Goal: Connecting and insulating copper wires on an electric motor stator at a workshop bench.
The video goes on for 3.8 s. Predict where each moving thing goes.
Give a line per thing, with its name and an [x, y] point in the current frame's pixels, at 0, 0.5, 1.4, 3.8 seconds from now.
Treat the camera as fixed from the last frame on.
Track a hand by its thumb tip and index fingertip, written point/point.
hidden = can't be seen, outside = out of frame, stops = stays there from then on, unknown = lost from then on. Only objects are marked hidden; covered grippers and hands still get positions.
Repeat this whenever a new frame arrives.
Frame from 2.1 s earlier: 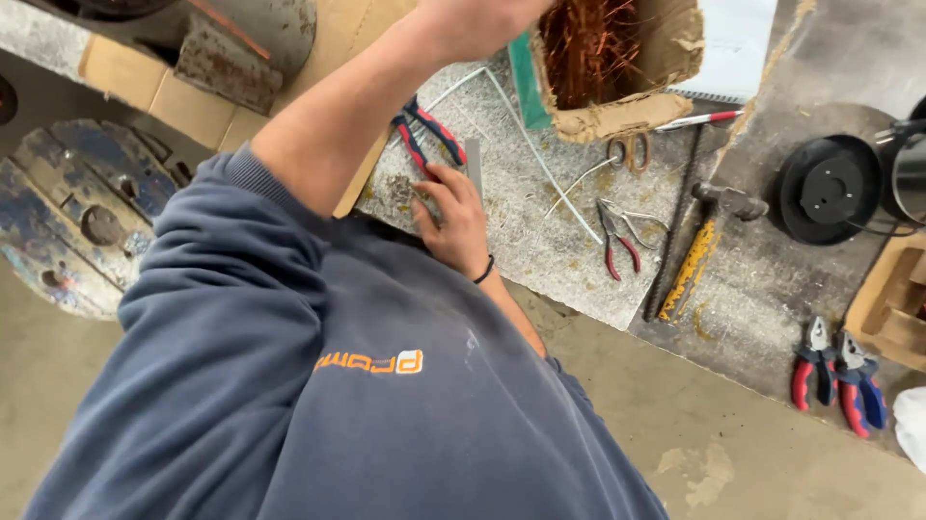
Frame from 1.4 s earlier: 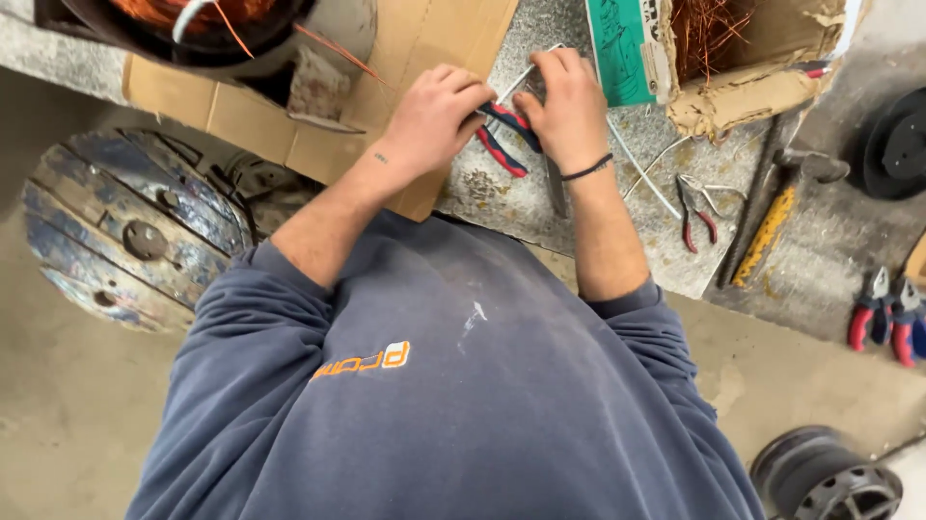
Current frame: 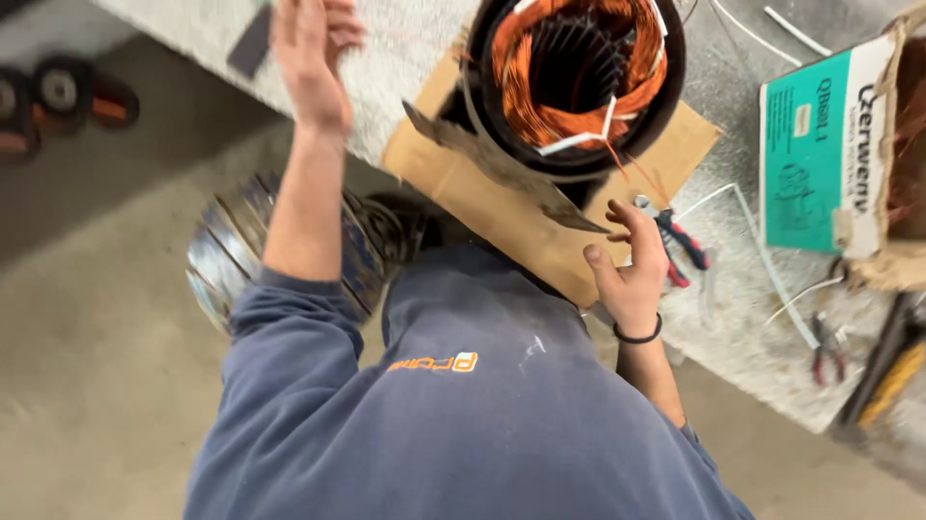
motor stator with copper windings: [572, 79] [493, 77] [523, 70] [297, 97]
flat cardboard sheet: [535, 202] [449, 177] [511, 188] [352, 128]
left hand: [306, 8]/[324, 1] outside [403, 95]/[416, 44] unknown
right hand: [590, 238]/[615, 206] [507, 212]/[531, 193] [562, 196]/[569, 183] [600, 277]/[602, 269]

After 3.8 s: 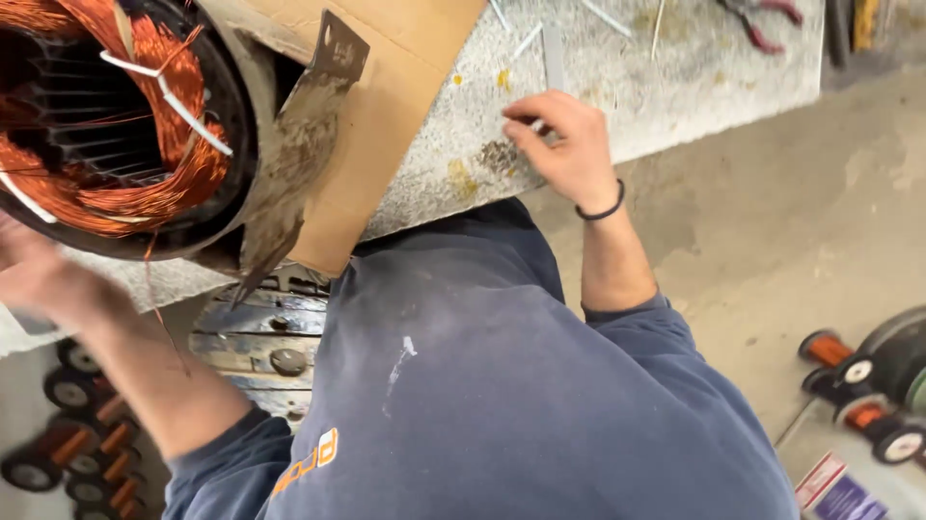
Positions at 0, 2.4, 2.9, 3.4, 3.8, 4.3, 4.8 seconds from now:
thin curved white sleeve: [657, 29] [657, 29] [657, 29] outside [254, 23] [233, 32] [238, 27]
short white sleeve piece: hidden hidden hidden hidden [347, 44] [350, 63] [353, 58]
right hand: [517, 116]/[516, 103] outside [521, 10]/outside outside [368, 19]/[362, 21] [351, 29]/[350, 22] [359, 25]/[357, 19]

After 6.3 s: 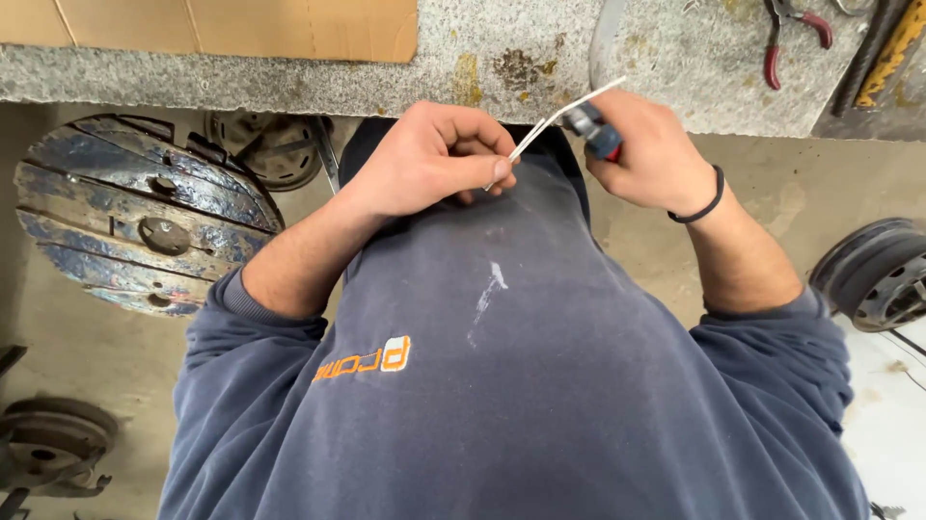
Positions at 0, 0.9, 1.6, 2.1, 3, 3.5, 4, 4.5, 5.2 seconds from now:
red and blue diagonal cutters: [593, 130] [574, 135] [624, 91] [741, 2] [721, 40] [673, 72] outside stops
long bent white sleeve: hidden hidden hidden hidden [520, 8] [574, 30] stops
thin curved white sleeve: [551, 118] [552, 125] [492, 122] hidden hidden hidden hidden hidden hidden
short white sleeve piece: [522, 144] [520, 144] [511, 116] [510, 80] outside outside [482, 14] [412, 85] [453, 38]
left hand: [502, 164]/[513, 161] [499, 168]/[509, 161] [503, 137]/[505, 134] [512, 85]/[507, 78] outside outside [453, 29]/[453, 26] [414, 97]/[415, 95] [448, 40]/[456, 38]
right hand: [594, 151]/[582, 114] [588, 150]/[566, 111] [619, 119]/[614, 97] [605, 72]/[635, 10] [651, 81]/[672, 30] [670, 85]/[700, 36] outside outside outside

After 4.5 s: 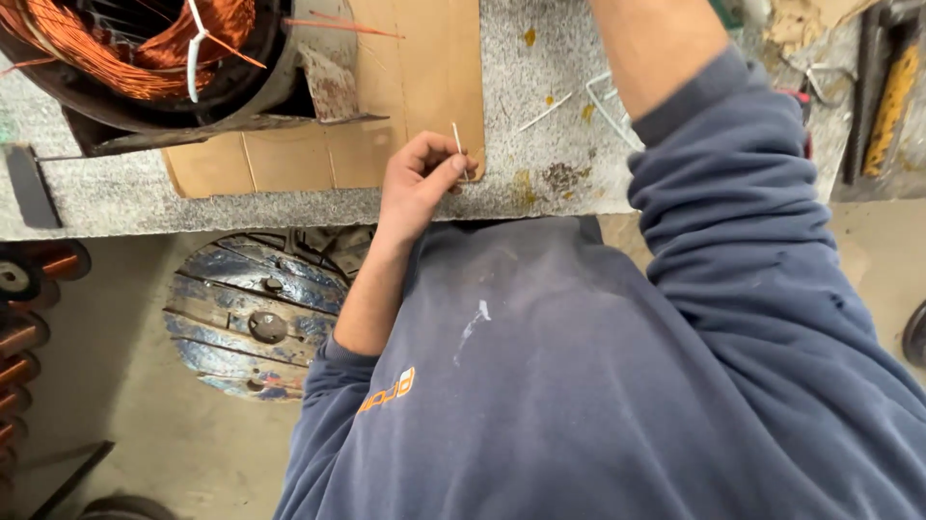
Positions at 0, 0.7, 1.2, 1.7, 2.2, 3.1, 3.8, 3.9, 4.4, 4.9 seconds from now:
red and blue diagonal cutters: [729, 108] [729, 108] [729, 108] [729, 108] [729, 108] [658, 173] [589, 155] stops
short white sleeve piece: [459, 147] [501, 117] [507, 116] [503, 119] [503, 124] [532, 158] [530, 163] stops
long straight white sleeve: hidden [524, 63] [526, 74] [521, 76] [521, 83] [568, 116] stops
left hand: [459, 158]/[459, 156] [497, 118]/[503, 116] [504, 108]/[515, 104] [503, 108]/[510, 106] [502, 117]/[508, 114] [526, 161]/[534, 155] [522, 167]/[529, 164] stops
right hand: [530, 29]/[521, 22] [518, 65]/[506, 53] [517, 77]/[511, 73] [515, 80]/[501, 65] [686, 61]/[694, 75] [641, 200]/[641, 173] [601, 179]/[582, 130] [602, 179]/[584, 133] [605, 182]/[580, 137] [605, 177]/[590, 147]

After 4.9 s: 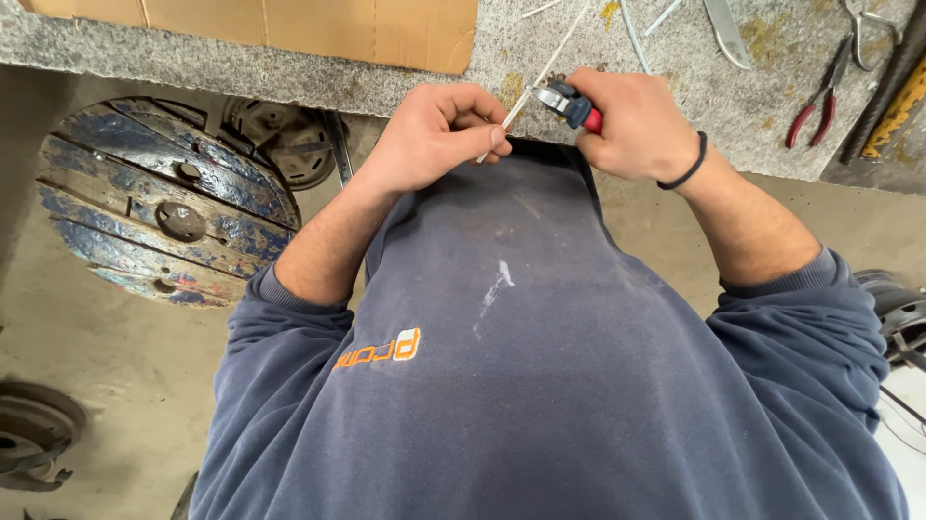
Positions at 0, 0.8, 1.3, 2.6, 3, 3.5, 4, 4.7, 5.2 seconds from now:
red and blue diagonal cutters: [574, 108] [588, 93] [580, 89] [582, 89] [594, 75] [668, 56] [616, 66] [613, 71] [620, 55]
short white sleeve piece: [505, 124] hidden hidden [511, 53] [510, 61] [516, 78] [534, 76] [539, 75] hidden
long straight white sleeve: [551, 64] [555, 27] [555, 27] [534, 7] [543, 7] [558, 5] outside outside outside
left hand: [496, 132]/[502, 126] [471, 1]/outside [526, 33]/[512, 35] [521, 37]/[519, 43] [518, 51]/[517, 54] [524, 65]/[523, 68] [537, 79]/[537, 80] [536, 84]/[537, 86] [517, 52]/[516, 54]
right hand: [589, 129]/[571, 96] [601, 117]/[594, 84] [586, 112]/[585, 63] [560, 12]/[553, 1] [595, 60]/[607, 26] [629, 94]/[651, 31] [631, 114]/[609, 56] [632, 112]/[611, 66] [639, 98]/[625, 59]

